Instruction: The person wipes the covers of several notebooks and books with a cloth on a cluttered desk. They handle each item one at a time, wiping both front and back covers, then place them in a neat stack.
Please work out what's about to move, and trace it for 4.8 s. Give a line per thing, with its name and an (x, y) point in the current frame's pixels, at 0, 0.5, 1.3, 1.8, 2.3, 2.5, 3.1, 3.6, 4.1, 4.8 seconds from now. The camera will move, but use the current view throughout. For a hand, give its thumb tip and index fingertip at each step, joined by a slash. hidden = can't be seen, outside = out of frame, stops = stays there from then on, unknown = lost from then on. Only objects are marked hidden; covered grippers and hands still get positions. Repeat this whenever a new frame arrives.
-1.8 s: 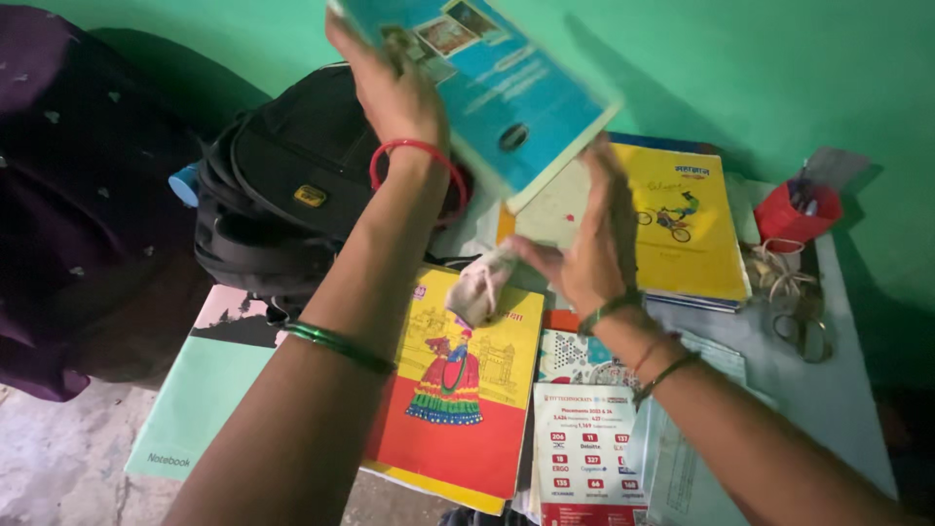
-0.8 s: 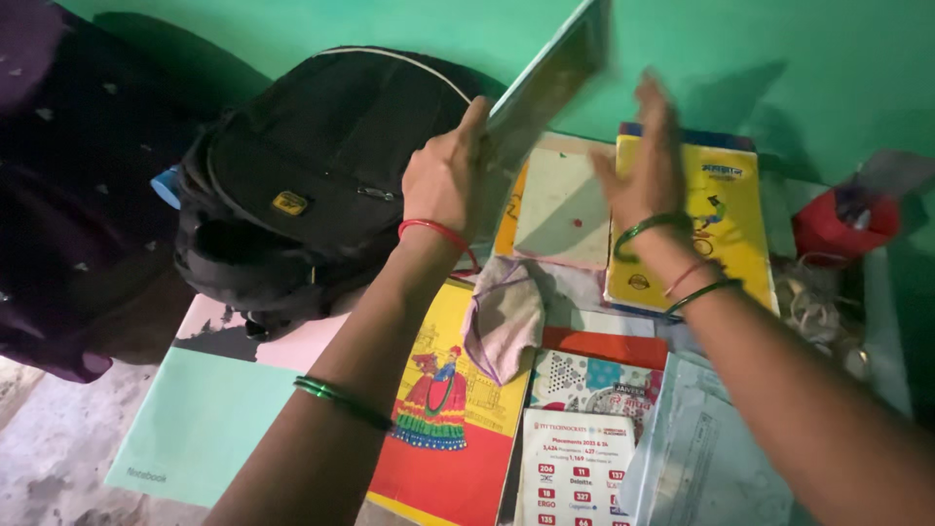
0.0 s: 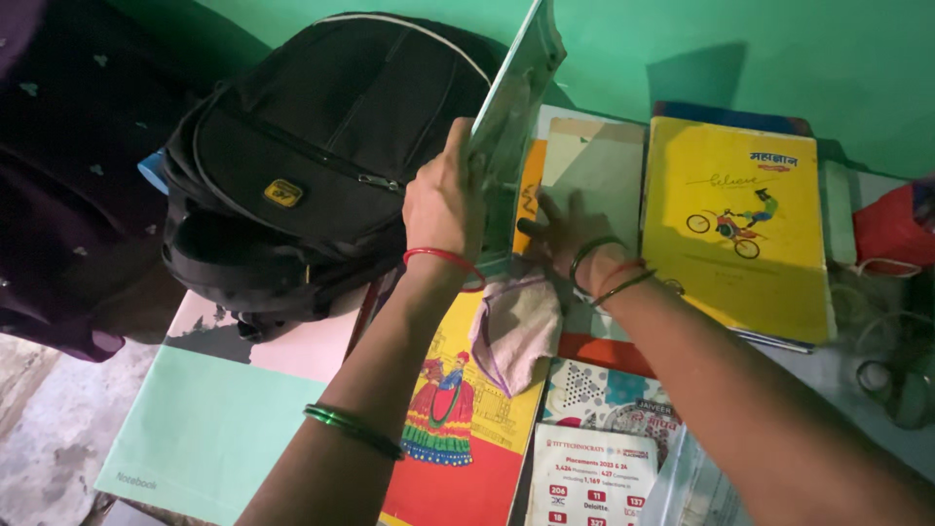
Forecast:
teal notebook with bird cover: (511, 139) (516, 128) (582, 127) (563, 119) (578, 170) (581, 174) (588, 166) (589, 174) (590, 171) (589, 178)
beige book with orange booklet: (587, 187) (600, 181) (723, 185) stops
left hand: (478, 162)/(472, 130) (482, 156)/(471, 121) (543, 134)/(519, 107) (529, 131)/(507, 103) (513, 220)/(504, 186) (513, 229)/(509, 189) (575, 261)/(559, 191) (575, 261)/(561, 196) (580, 260)/(564, 194) (557, 245)/(543, 200)
right hand: (549, 255)/(523, 221) (572, 198)/(544, 170) (679, 240)/(663, 197) (620, 248)/(607, 186) (578, 262)/(564, 218) (582, 262)/(568, 223) (597, 255)/(585, 211) (604, 252)/(586, 215) (606, 252)/(591, 212) (589, 259)/(586, 215)

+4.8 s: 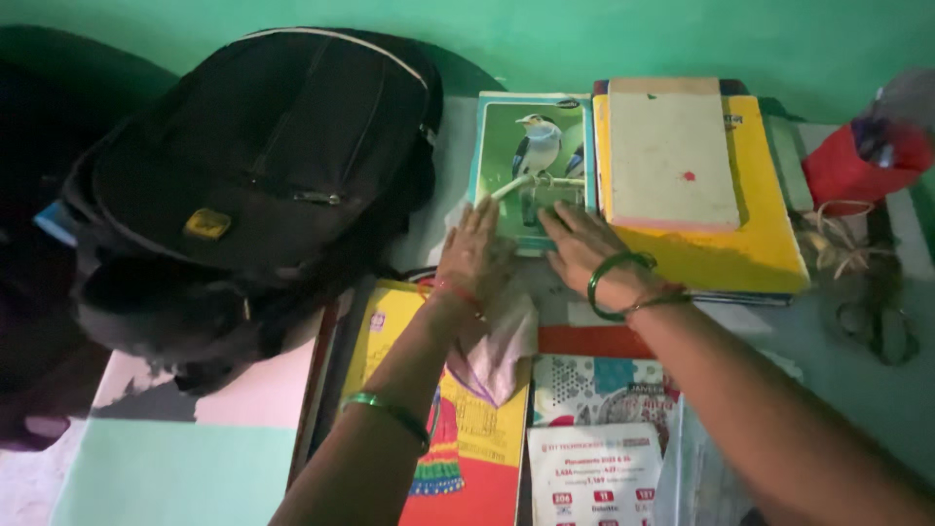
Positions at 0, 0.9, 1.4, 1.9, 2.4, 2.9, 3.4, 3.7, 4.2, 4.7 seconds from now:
teal notebook with bird cover: (535, 169) (533, 219) stops
pink cloth with purple trim: (497, 345) (594, 419) (617, 416) (543, 382) (467, 357) (510, 370) (491, 379) (497, 369) (500, 375) (485, 385)
white and red printed booklet: (595, 482) (596, 492) (560, 465) (484, 340) (485, 342) (492, 339) (485, 337) (486, 340) (486, 342) (479, 339)
left hand: (513, 244)/(492, 199) (574, 425)/(582, 354) (544, 410)/(532, 366) (426, 329)/(414, 313) (415, 350)/(405, 337) (417, 349)/(408, 336) stops
right hand: (547, 254)/(538, 208) (602, 392)/(585, 360) (644, 394)/(649, 361) (562, 362)/(558, 324) (469, 350)/(458, 306) (499, 368)/(498, 320) (486, 383)/(476, 331) (500, 378)/(492, 324) (500, 382)/(494, 329) (488, 394)/(478, 343)

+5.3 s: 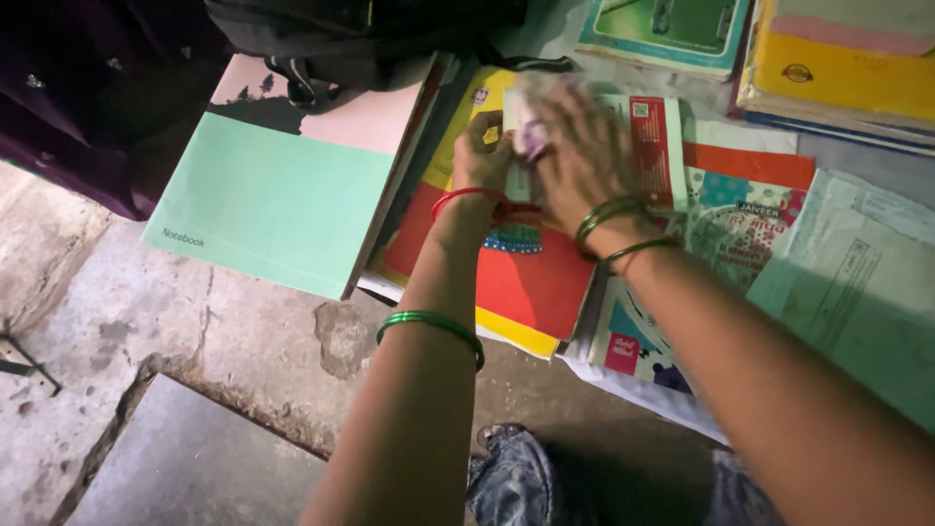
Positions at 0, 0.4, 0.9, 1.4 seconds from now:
pink cloth with purple trim: (538, 120) (625, 115) (554, 117) (527, 102)
white and red printed booklet: (596, 152) (583, 153) (580, 136) (594, 140)
left hand: (511, 133)/(506, 117) (515, 132)/(507, 115) (504, 124)/(498, 106) (514, 138)/(509, 92)
right hand: (553, 154)/(550, 97) (609, 116)/(634, 67) (550, 171)/(551, 101) (553, 163)/(535, 104)

